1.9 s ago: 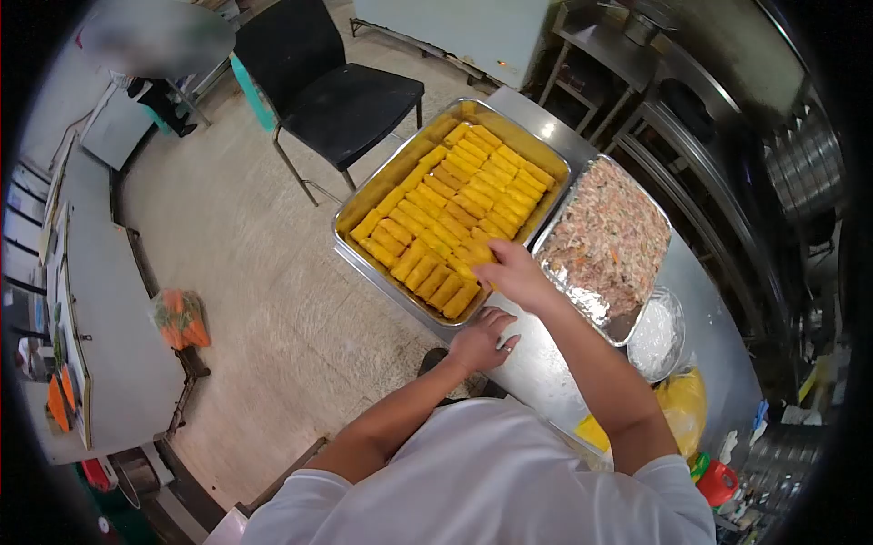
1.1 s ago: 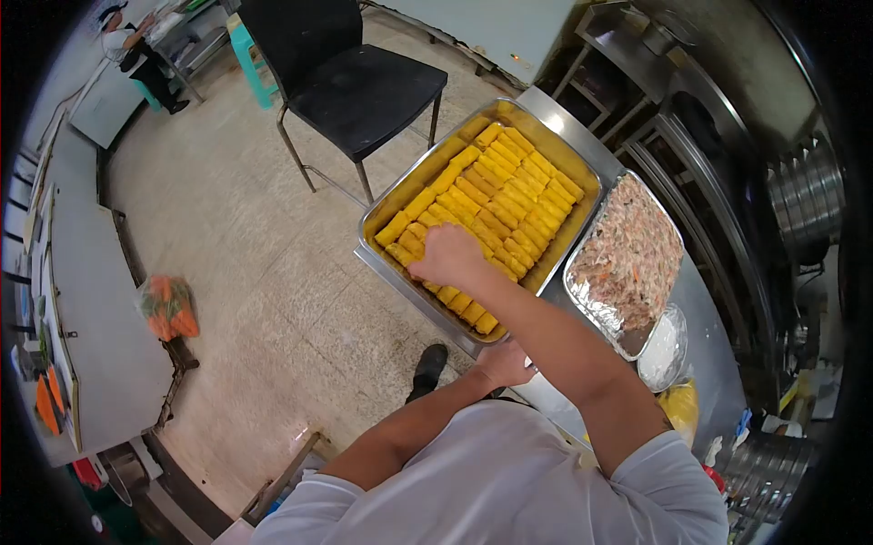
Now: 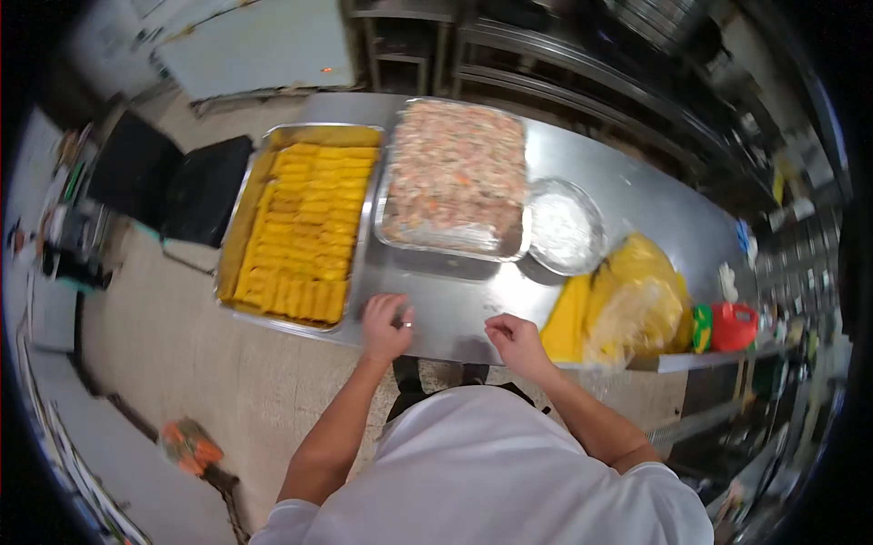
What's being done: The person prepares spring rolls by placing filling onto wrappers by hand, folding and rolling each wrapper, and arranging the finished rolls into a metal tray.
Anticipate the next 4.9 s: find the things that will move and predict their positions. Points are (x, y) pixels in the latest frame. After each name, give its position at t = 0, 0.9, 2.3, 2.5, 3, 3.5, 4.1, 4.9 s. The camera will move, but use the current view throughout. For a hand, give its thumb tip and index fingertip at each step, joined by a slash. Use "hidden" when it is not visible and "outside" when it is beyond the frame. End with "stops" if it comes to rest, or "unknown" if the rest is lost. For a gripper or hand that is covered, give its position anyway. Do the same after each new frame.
left hand: (409, 310)/(404, 298) (556, 330)/(554, 323) (579, 311)/(566, 326) (574, 329)/(561, 330) (562, 332)/(559, 332) (555, 318)/(550, 324) (529, 320)/(524, 316) (561, 366)/(563, 362)
right hand: (489, 332)/(487, 326) (577, 361)/(580, 350) (580, 335)/(576, 340) (575, 337)/(571, 344) (579, 331)/(575, 337) (560, 352)/(562, 349) (579, 334)/(583, 323) (587, 338)/(586, 336)

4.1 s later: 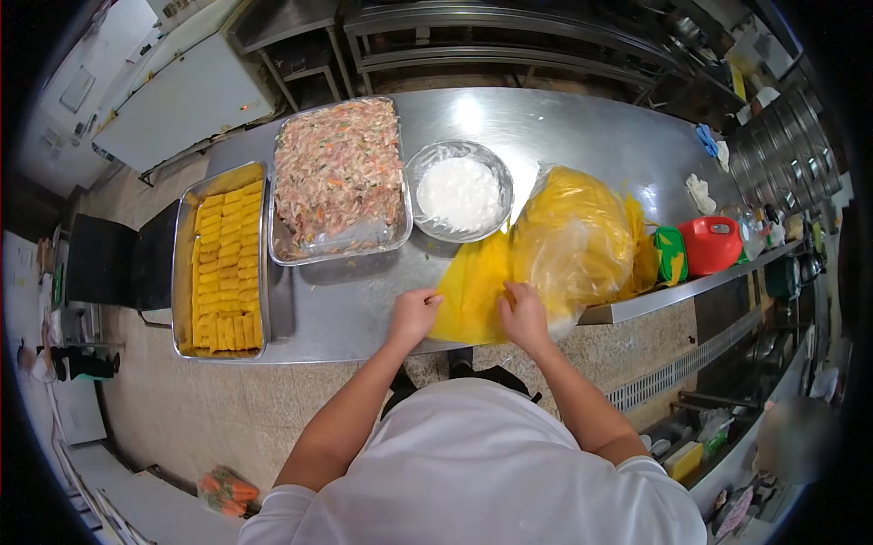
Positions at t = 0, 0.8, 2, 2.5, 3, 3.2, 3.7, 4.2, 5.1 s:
yellow triangular spring roll wrapper: hidden hidden (479, 286) (482, 294) (428, 291) (377, 287) (351, 307) (353, 313) (356, 316)
stack of yellow wrappers: (477, 292) (475, 290) (474, 286) (488, 287) (488, 282) (481, 290) (469, 289) (449, 290) (477, 276)
left hand: (441, 299)/(437, 296) (492, 339)/(494, 335) (485, 308)/(485, 307) (465, 292)/(464, 297) (389, 281)/(399, 276) (334, 285)/(343, 283) (377, 332)/(377, 320) (325, 325)/(321, 307) (470, 311)/(471, 296)
right hand: (504, 301)/(507, 287) (517, 303)/(518, 300) (493, 316)/(492, 318) (507, 318)/(509, 322) (483, 320)/(484, 300) (490, 308)/(501, 289) (471, 294)/(476, 274) (391, 325)/(380, 312) (530, 286)/(539, 280)

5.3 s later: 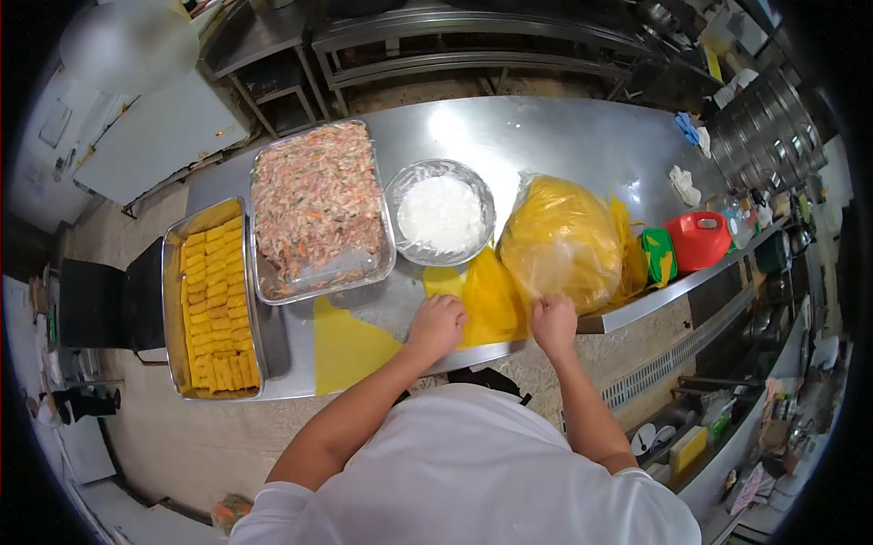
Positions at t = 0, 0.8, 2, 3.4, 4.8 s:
stack of yellow wrappers: (488, 301) (509, 284) (406, 349) stops
clear plastic bag of yellow wrappers: (562, 244) (571, 235) (538, 269) stops
portion of meat and vegetable filling: hidden hidden hidden (277, 288) (340, 360)
left hand: (465, 319)/(459, 313) (519, 320)/(513, 305) (319, 371)/(311, 358) stops
right hand: (535, 304)/(541, 307) (551, 267)/(554, 279) (304, 302)/(297, 279) (271, 280)/(275, 285) (353, 351)/(348, 345)

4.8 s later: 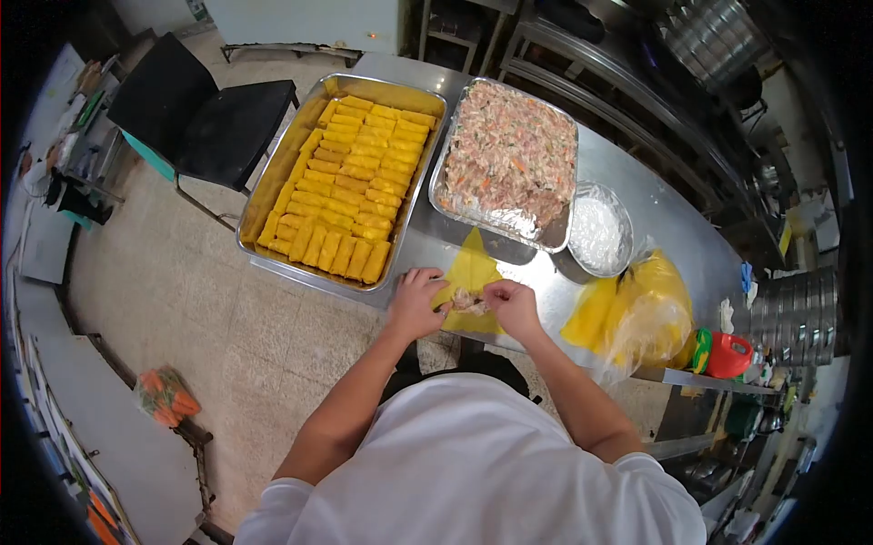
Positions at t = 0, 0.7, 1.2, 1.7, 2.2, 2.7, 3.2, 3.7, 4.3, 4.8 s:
portion of meat and vegetable filling: (468, 301) (474, 303) (477, 304) (472, 301) (472, 302) (488, 305) hidden hidden hidden hidden
left hand: (446, 307)/(445, 286) (447, 305)/(445, 284) (439, 312)/(433, 297) (441, 310)/(428, 295) (440, 314)/(432, 312) (472, 321)/(474, 305) (470, 332)/(472, 299) (471, 341)/(487, 295) (467, 328)/(473, 315) (469, 325)/(476, 307)
right hand: (487, 300)/(484, 292) (499, 300)/(493, 288) (515, 289)/(509, 281) (493, 289)/(489, 279) (513, 306)/(514, 306) (505, 316)/(505, 311) (486, 325)/(483, 315) (493, 334)/(486, 314) (494, 335)/(491, 315) (489, 326)/(488, 311)

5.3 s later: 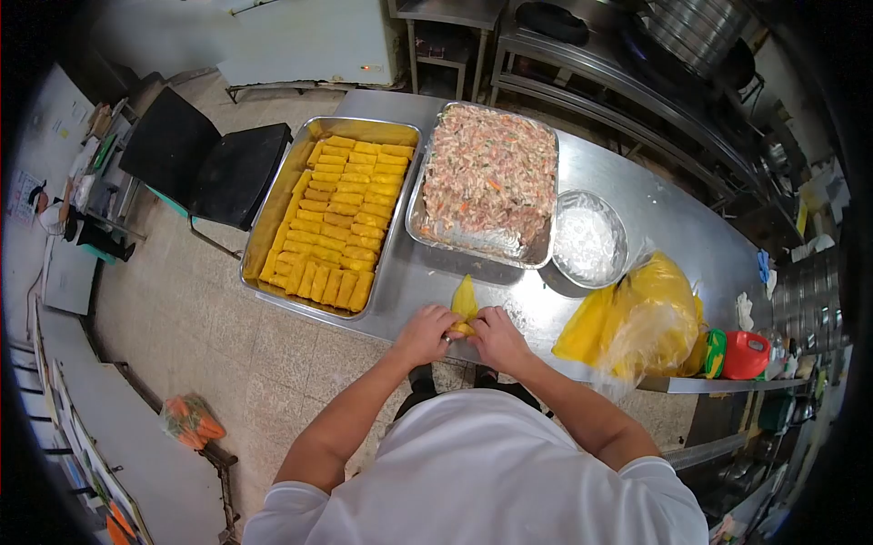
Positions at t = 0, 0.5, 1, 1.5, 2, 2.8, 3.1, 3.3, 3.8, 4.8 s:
yellow triangular spring roll wrapper: (462, 319) (468, 317) (480, 323) (479, 325) (476, 325) (476, 325) (474, 322) (473, 312) (476, 296) (434, 268)
left hand: (453, 336)/(459, 322) (459, 333)/(459, 316) (471, 340)/(471, 325) (470, 340)/(471, 321) (469, 341)/(472, 322) (466, 339)/(470, 319) (467, 334)/(469, 316) (469, 323)/(470, 308) (472, 307)/(471, 291) (423, 310)/(413, 290)
right hand: (471, 341)/(473, 327) (483, 333)/(481, 312) (585, 279)/(578, 271) (551, 302)/(537, 291) (492, 318)/(482, 293) (488, 337)/(482, 322) (487, 336)/(482, 321) (486, 326)/(483, 309) (484, 309)/(483, 290) (439, 281)/(440, 268)

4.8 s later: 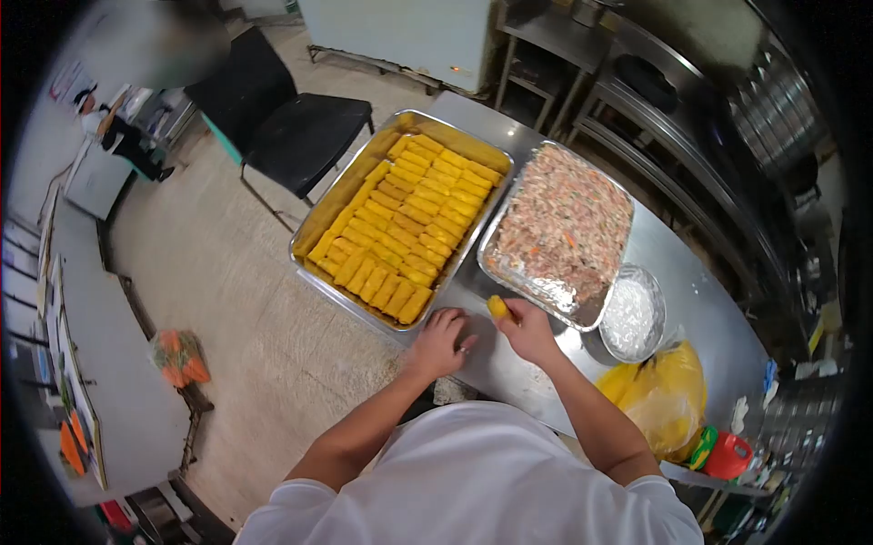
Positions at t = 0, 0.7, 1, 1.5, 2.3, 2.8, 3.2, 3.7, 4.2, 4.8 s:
yellow triangular spring roll wrapper: (498, 308) (323, 261) (320, 262) (321, 254) (331, 258) hidden hidden hidden hidden hidden
yellow triangular spring roll wrapper: hidden hidden hidden hidden hidden hidden (608, 397) (568, 383) (522, 362) (518, 364)
left hand: (470, 341)/(466, 319) (469, 346)/(465, 318) (470, 349)/(468, 319) (469, 350)/(469, 323) (470, 348)/(467, 324) (510, 367)/(511, 352) (583, 407)/(586, 395) (537, 379)/(533, 374) (476, 355)/(468, 358) (488, 365)/(494, 350)
right hand: (496, 320)/(499, 306) (341, 261)/(332, 259) (338, 263)/(327, 264) (344, 251)/(333, 244) (403, 246)/(402, 234) (572, 410)/(575, 399) (602, 434)/(607, 424) (610, 425)/(614, 417) (562, 394)/(564, 380) (564, 312)/(564, 291)

